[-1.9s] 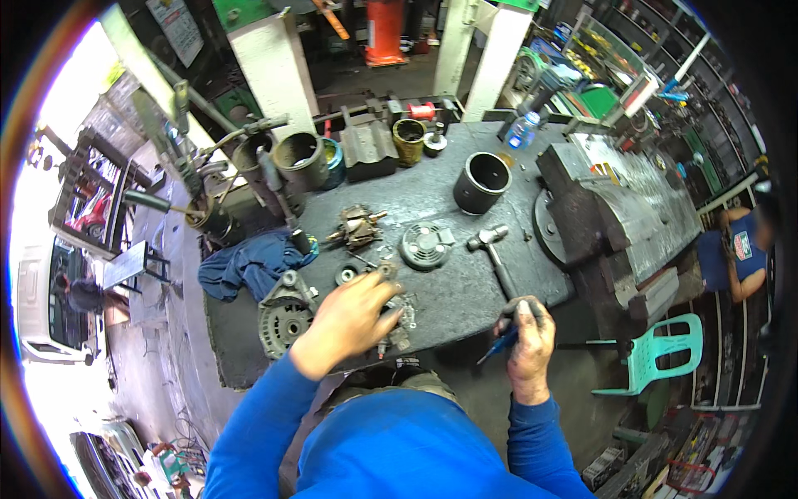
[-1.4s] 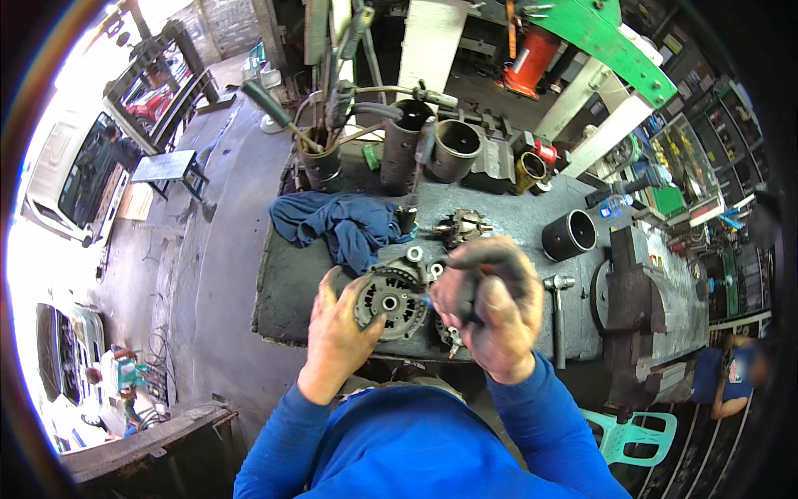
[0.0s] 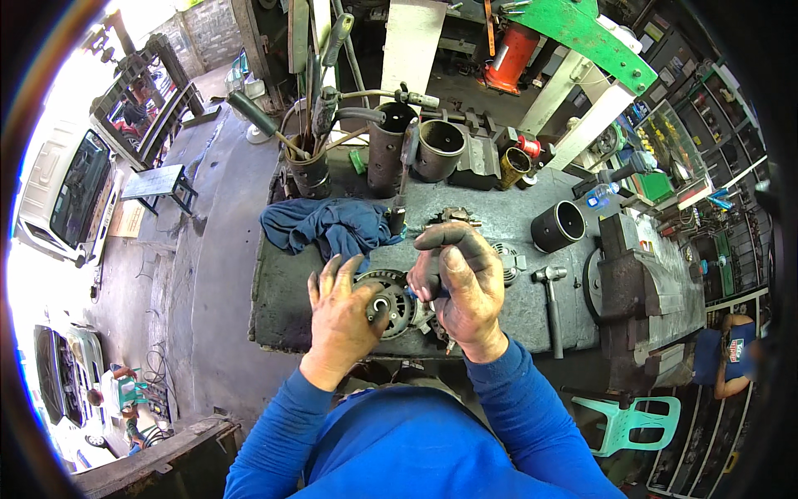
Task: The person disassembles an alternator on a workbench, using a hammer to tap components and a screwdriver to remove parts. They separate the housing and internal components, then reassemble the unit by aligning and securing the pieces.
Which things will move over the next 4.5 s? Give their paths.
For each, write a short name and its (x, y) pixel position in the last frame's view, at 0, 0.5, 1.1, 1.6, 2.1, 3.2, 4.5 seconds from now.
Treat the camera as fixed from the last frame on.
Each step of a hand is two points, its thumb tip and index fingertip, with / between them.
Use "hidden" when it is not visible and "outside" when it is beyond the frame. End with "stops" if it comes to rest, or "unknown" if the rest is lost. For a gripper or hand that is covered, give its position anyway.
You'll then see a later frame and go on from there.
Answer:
blue-handled screwdriver: (413, 293) (409, 289) (408, 276) (373, 284) (370, 284) (400, 278) (384, 312)
ball-peen hammer: (552, 303) (552, 303) (552, 303) (552, 303) (548, 292) (587, 231) (560, 292)
vented alternator front housing: (383, 304) (390, 305) (393, 304) (391, 318) (397, 310) (404, 311) hidden
left hand: (379, 307)/(379, 285) (393, 303)/(391, 292) (393, 304)/(384, 284) (387, 300)/(377, 273) (391, 299)/(377, 285) (400, 298)/(384, 286) (390, 310)/(384, 288)
right hand: (448, 251)/(416, 242) (447, 246)/(417, 242) (426, 229)/(405, 240) (403, 257)/(381, 256) (542, 302)/(555, 298) (573, 244)/(577, 236) (398, 283)/(389, 285)

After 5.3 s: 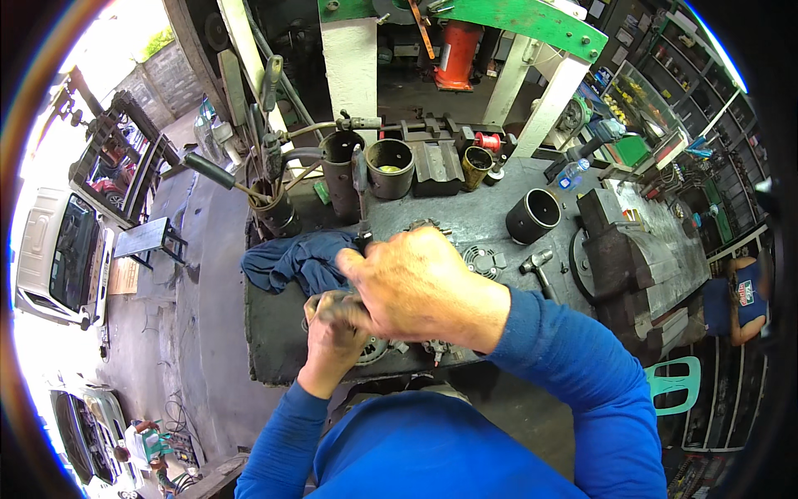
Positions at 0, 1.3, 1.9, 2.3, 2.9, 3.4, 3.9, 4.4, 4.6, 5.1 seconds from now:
blue-handled screwdriver: hidden (348, 284) (343, 274) (404, 298) (518, 288) stops
vented alternator front housing: (367, 346) (367, 346) (367, 346) (371, 336) (366, 333) (414, 333) stops
alternator rotor with shaft: (426, 227) (426, 227) (426, 227) (426, 227) (426, 227) (426, 227) (430, 236) (424, 234) (466, 224) (615, 286)
small dark metal part: hidden hidden hidden hidden (528, 331) (522, 321) (526, 318) (528, 317) (535, 344) (561, 411)
left hand: (371, 326)/(367, 308) (367, 318)/(363, 302) (375, 312)/(370, 294) (369, 324)/(365, 306) (354, 316)/(343, 314) (469, 313)/(461, 305) (424, 259)/(411, 207) (425, 258)/(412, 216) (472, 247)/(446, 208) (596, 249)/(609, 262)
right hand: (371, 316)/(359, 267) (341, 313)/(337, 264) (334, 291)/(342, 264) (447, 225)/(358, 258) (542, 306)/(533, 307) (517, 325)/(514, 324) (521, 321)/(517, 323) (523, 319)/(520, 322) (529, 343)/(534, 338) (555, 411)/(554, 409)

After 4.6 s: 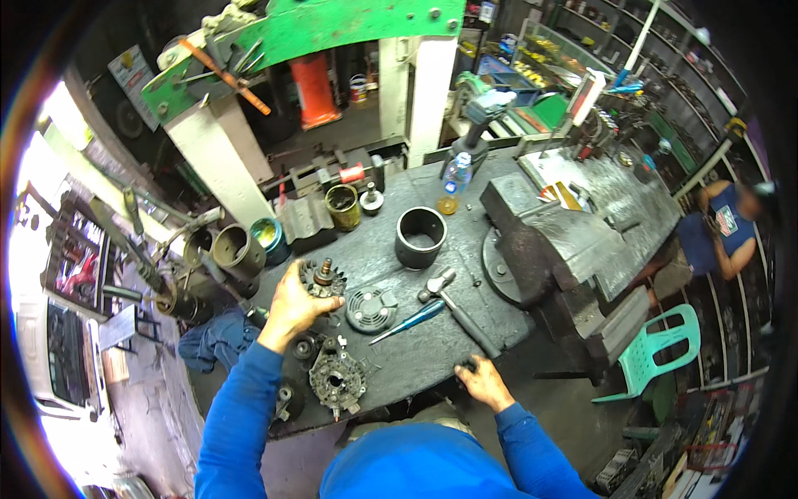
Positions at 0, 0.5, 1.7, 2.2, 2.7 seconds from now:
alternator rotor with shaft: (323, 283) (503, 314) (407, 366) (590, 301) (601, 290)
small dark metal part: (466, 367) (525, 421) hidden (542, 424) (568, 417)
left hand: (342, 301)/(312, 266) (469, 273)/(499, 279) (375, 354)/(392, 344) (591, 324)/(563, 264) (600, 308)/(572, 257)
right hand: (457, 369)/(467, 358) (516, 424)/(517, 420) (449, 394)/(455, 355) (533, 433)/(542, 422) (564, 421)/(569, 415)

